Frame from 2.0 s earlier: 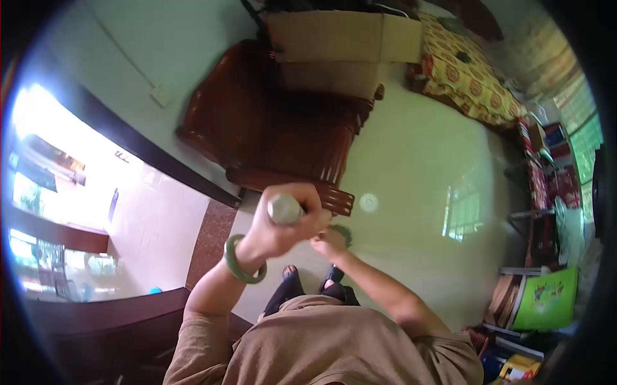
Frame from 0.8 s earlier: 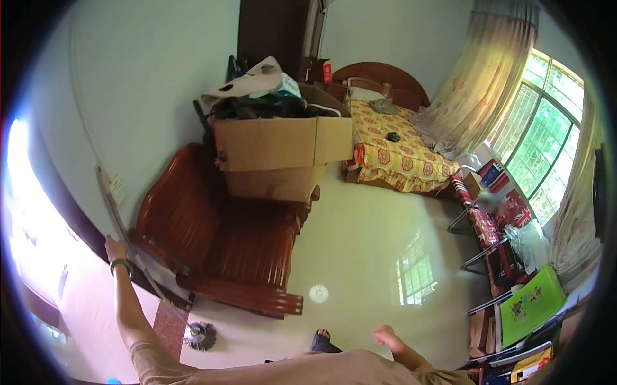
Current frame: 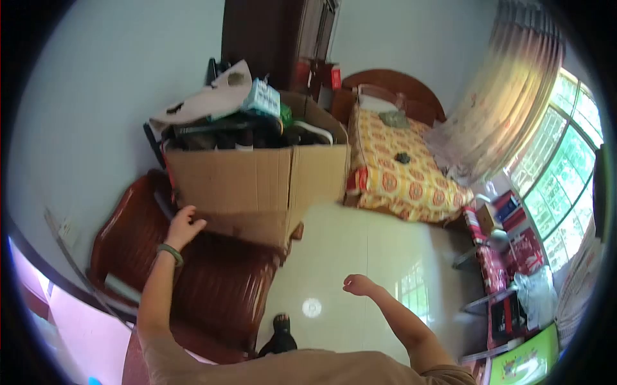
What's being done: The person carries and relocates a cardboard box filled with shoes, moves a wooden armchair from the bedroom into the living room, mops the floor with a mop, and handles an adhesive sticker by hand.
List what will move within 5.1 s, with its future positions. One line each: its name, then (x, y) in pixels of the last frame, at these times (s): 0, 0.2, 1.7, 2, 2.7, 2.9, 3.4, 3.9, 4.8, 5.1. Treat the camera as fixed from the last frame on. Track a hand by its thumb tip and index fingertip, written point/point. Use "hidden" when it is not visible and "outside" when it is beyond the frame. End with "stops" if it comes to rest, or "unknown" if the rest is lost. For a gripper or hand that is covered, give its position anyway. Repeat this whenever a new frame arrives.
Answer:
left hand: (203, 223)/(192, 208) (257, 171)/(249, 148) (280, 161)/(268, 159) (277, 150)/(266, 153) (270, 150)/(267, 151) (270, 154)/(269, 156) (258, 156)/(256, 156) (254, 149)/(251, 152) (242, 149)/(238, 152) (242, 144)/(240, 146)
right hand: (343, 287)/(346, 284) (349, 224)/(352, 224) (343, 138)/(345, 143) (336, 128)/(339, 124) (297, 101)/(300, 100) (297, 103)/(299, 102) (304, 106)/(306, 106) (313, 110)/(316, 109) (320, 111)/(323, 110) (323, 111)/(326, 111)

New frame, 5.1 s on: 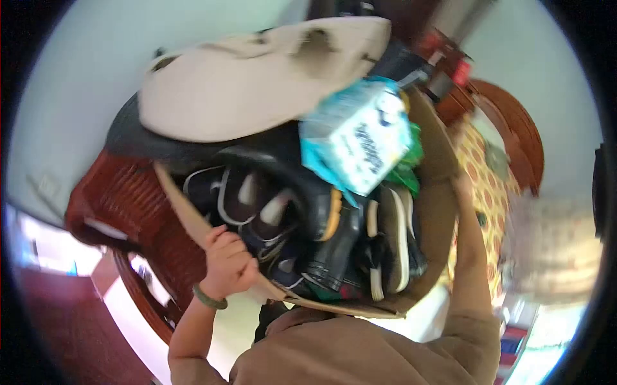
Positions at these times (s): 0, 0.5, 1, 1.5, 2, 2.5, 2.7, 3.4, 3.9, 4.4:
large cardboard box of shoes: (313, 207) (362, 190) (375, 198) (372, 193) (351, 202) (340, 196) (342, 189) (316, 165) (314, 164) (296, 161)
left hand: (254, 261)/(246, 264) (180, 205)/(159, 175) (181, 204)/(178, 181) (173, 222)/(171, 188) (163, 184)/(164, 172) (176, 219)/(176, 216) (175, 233)/(168, 228) (165, 301)/(143, 282) (116, 226)/(109, 203) (151, 84)/(151, 84)
right hand: (453, 173)/(457, 173) (439, 148)/(444, 146) (442, 153)/(440, 150) (446, 178)/(445, 179) (456, 169)/(462, 168) (446, 161)/(452, 162) (440, 160)/(445, 159) (433, 162)/(437, 161) (439, 206)/(447, 207) (405, 254)/(406, 261)

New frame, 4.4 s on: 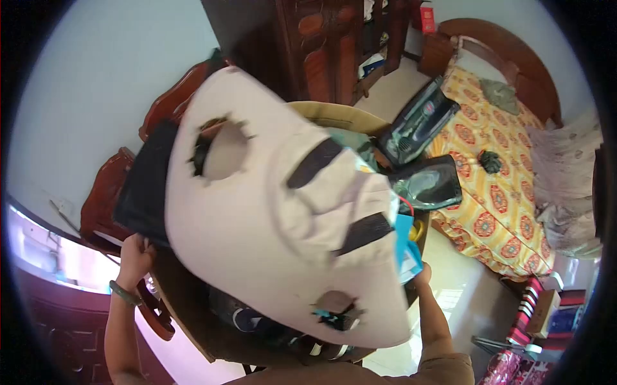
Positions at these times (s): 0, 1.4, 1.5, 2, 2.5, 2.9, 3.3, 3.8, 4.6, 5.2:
large cardboard box of shoes: (284, 241) (293, 248) (291, 248) (321, 251) (329, 238) (322, 269) (310, 305) (306, 298) (312, 298) (312, 308)
blue and white packet with penguin print: (403, 241) (403, 241) (403, 241) (403, 241) (403, 241) (403, 241) (403, 241) (403, 241) (421, 242) (394, 305)
left hand: (146, 247)/(145, 245) (225, 286)/(230, 285) (219, 293)/(227, 289) (268, 342)/(272, 338) (277, 345)/(276, 341) (308, 370)/(303, 370) outside outside (412, 295)/(406, 296) (418, 292)/(412, 294)
right hand: (412, 263)/(415, 267) (423, 265)/(425, 265) (423, 265)/(424, 265) (427, 250)/(429, 250) (431, 245)/(433, 244) (431, 237)/(432, 237) (388, 298)/(390, 296) (392, 294)/(391, 293) (426, 253)/(430, 235) (437, 297)/(427, 277)

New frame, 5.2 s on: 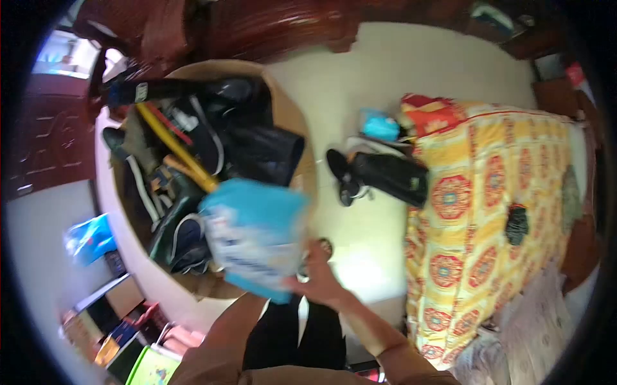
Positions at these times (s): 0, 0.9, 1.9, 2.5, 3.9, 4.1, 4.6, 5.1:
large cardboard box of shoes: (207, 173) (207, 173) (207, 173) (207, 173) (207, 173) (207, 173) (219, 168) (220, 179)
blue and white packet with penguin print: (255, 239) (214, 242) (214, 242) (214, 242) (214, 242) hidden hidden hidden
light blue and white soft packet: (379, 125) (373, 119) (298, 124) (176, 170) stops
beige sun hat with holes: (371, 146) (371, 146) (230, 80) (205, 216) (247, 224) stops
black rubber boot with orange sole: (388, 176) (388, 176) (388, 176) (388, 176) (185, 235) (211, 219) stops
black slip-on shoe with white sole: (341, 171) (341, 171) (219, 218) hidden (140, 194) stops
left hand: (297, 255)/(291, 250) (300, 257)/(285, 248) (295, 273)/(263, 244) (296, 235)/(264, 220) (281, 295)/(276, 276) (244, 314)/(235, 303) (257, 285)/(255, 281) (264, 294)/(265, 292)
right hand: (286, 280)/(303, 239) (384, 139)/(389, 119) (322, 230)/(316, 212) (401, 191)/(406, 185) (192, 267)/(164, 261) (274, 267)/(262, 250) (283, 257)/(285, 254) (448, 287)/(448, 285)

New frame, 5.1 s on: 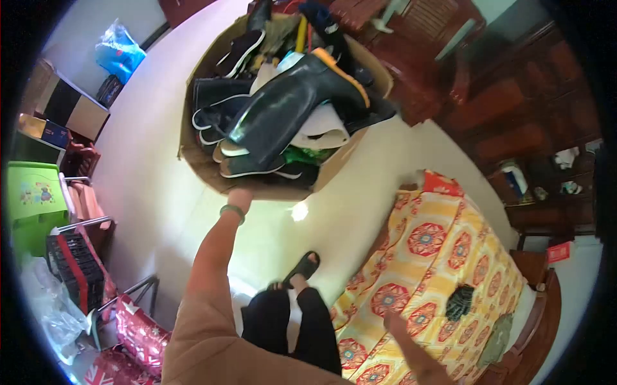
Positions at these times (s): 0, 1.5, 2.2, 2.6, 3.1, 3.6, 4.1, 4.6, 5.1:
large cardboard box of shoes: (284, 111) (278, 91) (274, 97) (279, 95) (285, 105) (280, 119) (280, 114) (293, 129) (287, 129)
left hand: (248, 196)/(248, 197) (280, 199)/(265, 208) (297, 168)/(302, 173) (299, 170)/(307, 180) (310, 182)/(315, 185) (276, 180)/(281, 193) (239, 184)/(242, 197) (318, 205)/(322, 213) (278, 224)/(284, 234)
right hand: (385, 318)/(385, 318) (385, 146)/(385, 145) (368, 135)/(366, 143) (394, 87)/(398, 89) (384, 88)/(389, 92) (390, 95)/(395, 96) (379, 82)/(387, 83) (379, 61)/(383, 61) (389, 87)/(396, 87)

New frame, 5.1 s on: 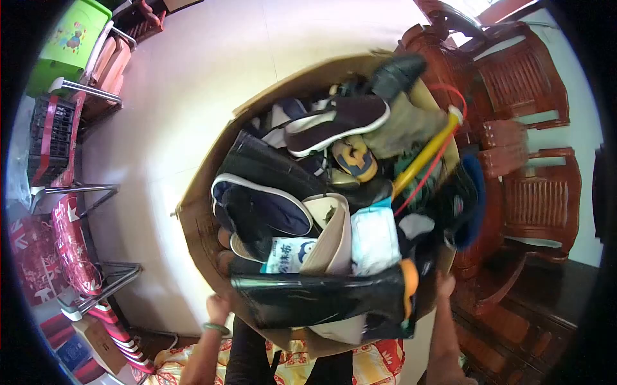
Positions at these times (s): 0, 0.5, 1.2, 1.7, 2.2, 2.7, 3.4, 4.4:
large cardboard box of shoes: (323, 202) (329, 217) (330, 205) stops
left hand: (228, 293)/(226, 302) (171, 285)/(174, 296) (138, 335)/(141, 336) (73, 230)/(79, 233) (59, 129)/(59, 135) (81, 83)/(78, 89) outside outside
right hand: (438, 272)/(442, 276) (405, 324)/(408, 321) (299, 377)/(303, 372) (232, 380)/(232, 382) (183, 224)/(182, 229) (221, 36)/(220, 41) (325, 4)/(318, 5) outside

